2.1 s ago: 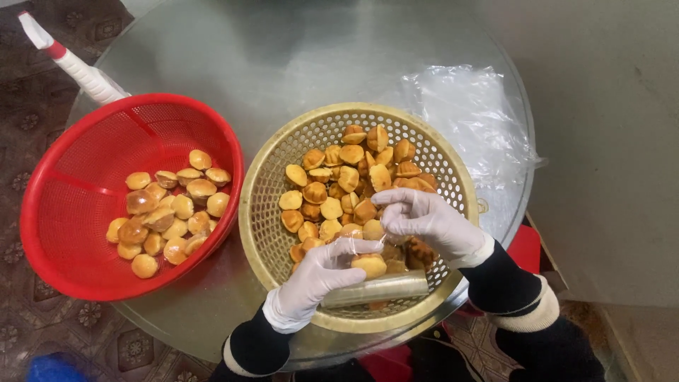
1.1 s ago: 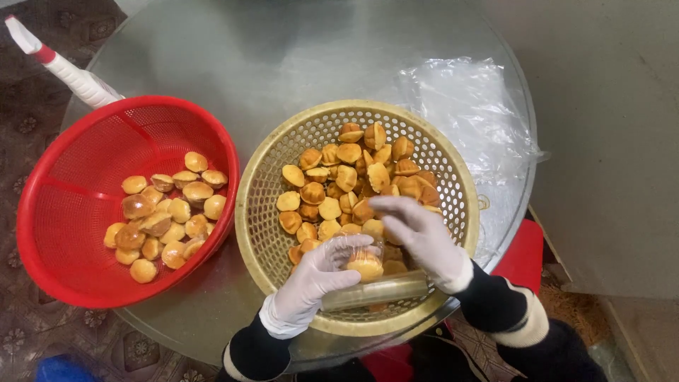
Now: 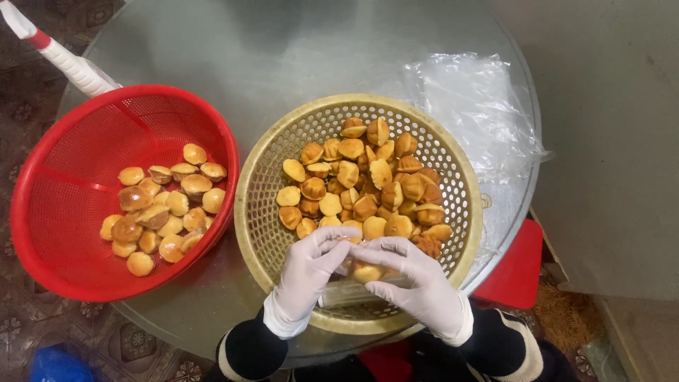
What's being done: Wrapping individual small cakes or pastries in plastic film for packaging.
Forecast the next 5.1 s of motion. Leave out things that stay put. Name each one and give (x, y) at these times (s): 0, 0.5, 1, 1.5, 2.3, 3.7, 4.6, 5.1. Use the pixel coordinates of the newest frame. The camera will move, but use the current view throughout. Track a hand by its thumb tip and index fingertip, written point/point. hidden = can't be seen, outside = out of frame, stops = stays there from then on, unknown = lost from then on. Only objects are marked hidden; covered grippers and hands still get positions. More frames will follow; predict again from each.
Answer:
small round golden cake: (367, 271) (372, 273) (370, 277) (372, 268) (370, 248) hidden hidden hidden
roll of clear plastic film: (369, 292) (369, 292) (369, 292) (369, 292) (369, 292) (377, 290) (395, 287) (400, 278)
left hand: (349, 244)/(359, 233) (358, 245)/(361, 234) (359, 254)/(372, 241) (337, 236)/(343, 218) (377, 270)/(375, 226) (404, 272)/(397, 249) (386, 266)/(373, 274) (417, 278)/(383, 290)
right hand: (366, 287)/(356, 252) (368, 293)/(358, 256) (370, 296)/(354, 250) (368, 286)/(360, 245) (361, 261)/(364, 230) (397, 267)/(397, 255) (398, 266)/(397, 270) (401, 255)/(404, 252)

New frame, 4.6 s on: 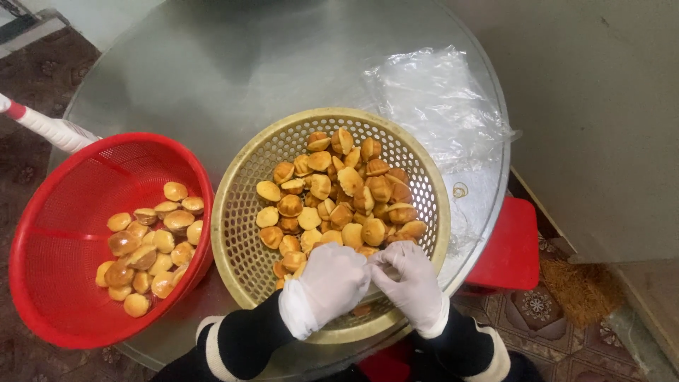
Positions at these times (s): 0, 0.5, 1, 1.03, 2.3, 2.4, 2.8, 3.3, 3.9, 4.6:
small round golden cake: hidden hidden hidden hidden (222, 279) (243, 272) (272, 259) (311, 240) (347, 257) (351, 263)
roll of clear plastic film: (370, 290) (371, 280) (353, 289) (353, 289) (349, 296) (348, 296) (354, 292) stops
left hand: (363, 270)/(351, 280) (382, 279)/(355, 295) (324, 261)/(327, 254) (320, 263)/(323, 254) (232, 251)/(227, 229) (249, 238)/(252, 223) (323, 215)/(326, 207) (335, 230)/(325, 191) (356, 268)/(338, 209) (360, 286)/(348, 244)
right hand: (371, 269)/(371, 273) (371, 258)/(373, 254) (365, 263)/(367, 260) (365, 264)/(367, 261) (380, 279)/(368, 252) (388, 272)/(374, 248) (338, 260)/(338, 192) (340, 212)/(342, 206) (350, 217)/(346, 210) (338, 236)/(339, 211)

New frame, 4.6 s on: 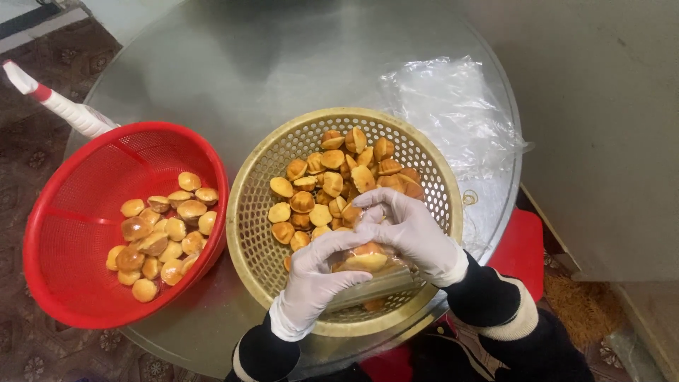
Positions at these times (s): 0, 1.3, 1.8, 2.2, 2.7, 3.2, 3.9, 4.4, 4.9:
small round golden cake: (365, 258) (349, 234) (355, 249) (352, 254) (353, 253) (345, 249) (355, 252) (358, 256) (361, 263)
left hand: (372, 281)/(363, 239) (359, 252)/(338, 222) (346, 245)/(343, 232) (334, 245)/(340, 237) (333, 243)/(341, 236) (334, 243)/(332, 231) (343, 239)/(346, 233) (342, 246)/(345, 238) (366, 278)/(373, 237)
right hand: (354, 230)/(354, 207) (393, 204)/(370, 198) (386, 230)/(384, 206) (381, 248)/(385, 239) (392, 252)/(386, 253) (383, 256)/(374, 236) (392, 235)/(397, 235) (378, 249)/(367, 237) (373, 253)/(361, 246)

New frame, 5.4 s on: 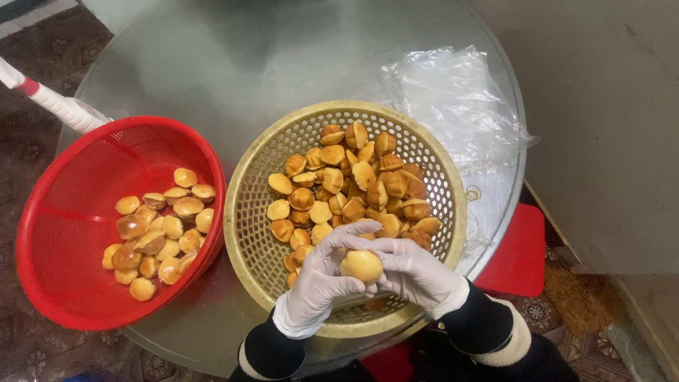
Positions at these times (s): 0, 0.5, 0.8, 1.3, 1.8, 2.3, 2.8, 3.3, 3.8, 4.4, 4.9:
small round golden cake: (361, 266) (351, 251) (339, 248) (334, 258) (343, 262) (355, 265) (350, 260) (359, 263) (359, 267) (317, 267) (164, 260)
left hand: (365, 284)/(366, 249) (356, 265)/(342, 232) (340, 257)/(324, 232) (334, 265)/(325, 237) (348, 271)/(324, 259) (363, 275)/(352, 244) (334, 266)/(342, 236) (312, 282)/(336, 224) (344, 274)/(351, 243) (296, 248)/(326, 236) (158, 243)/(163, 244)
right hand: (376, 257)/(352, 253) (359, 282)/(359, 297) (375, 268)/(373, 234) (354, 280)/(353, 259) (363, 273)/(363, 250) (377, 262)/(361, 239) (361, 278)/(364, 243) (369, 268)/(354, 242) (371, 275)/(357, 245) (382, 264)/(381, 226) (417, 243)/(416, 223)

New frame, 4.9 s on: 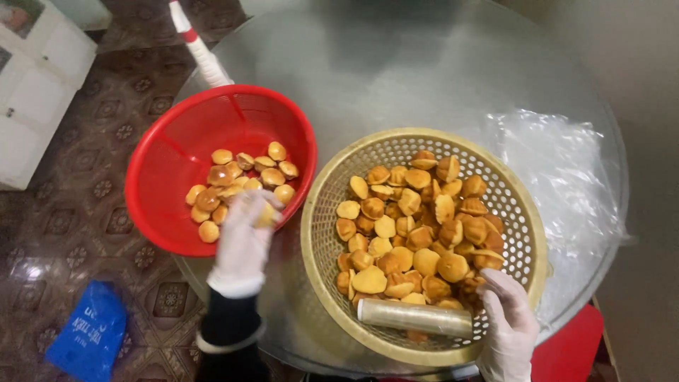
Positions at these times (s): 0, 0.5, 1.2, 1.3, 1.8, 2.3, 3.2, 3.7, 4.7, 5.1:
small round golden cake: (264, 214) (235, 203) (235, 221) stops
left hand: (261, 198)/(266, 201) (247, 209)/(243, 195) (268, 198)/(273, 191) (307, 223)/(314, 213) (428, 354)/(430, 292) (404, 297)/(403, 300) (377, 313)/(391, 292) (382, 296)/(406, 283) (379, 215)/(388, 213) (382, 198)/(385, 200)
right hand: (486, 294)/(491, 274) (492, 291)/(496, 274) (500, 294)/(499, 279) (499, 292)/(490, 283) (435, 316)/(436, 300) (445, 315)/(448, 307) (432, 319)/(435, 313) (445, 290)/(439, 288) (403, 308)/(405, 301) (398, 308)/(399, 303)

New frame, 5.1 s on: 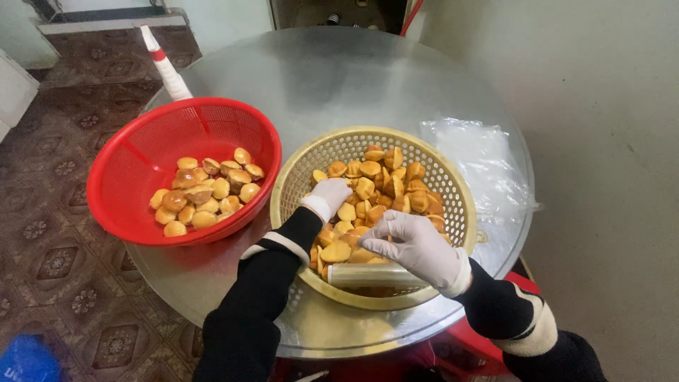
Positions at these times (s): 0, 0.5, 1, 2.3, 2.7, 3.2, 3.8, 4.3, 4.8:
left hand: (342, 196)/(345, 197) (380, 233)/(386, 216) (358, 210)/(387, 213) (329, 230)/(379, 212) (377, 271)/(383, 225) (380, 249)/(382, 232) (376, 255)/(377, 227) (376, 254)/(371, 217) (380, 256)/(371, 218)
right hand: (361, 246)/(361, 244) (369, 237)/(371, 231) (363, 225)/(365, 221) (355, 216)/(357, 210) (354, 217)/(357, 212) (398, 203)/(379, 185) (394, 222)/(395, 213) (388, 235)/(380, 223) (382, 262)/(380, 229)

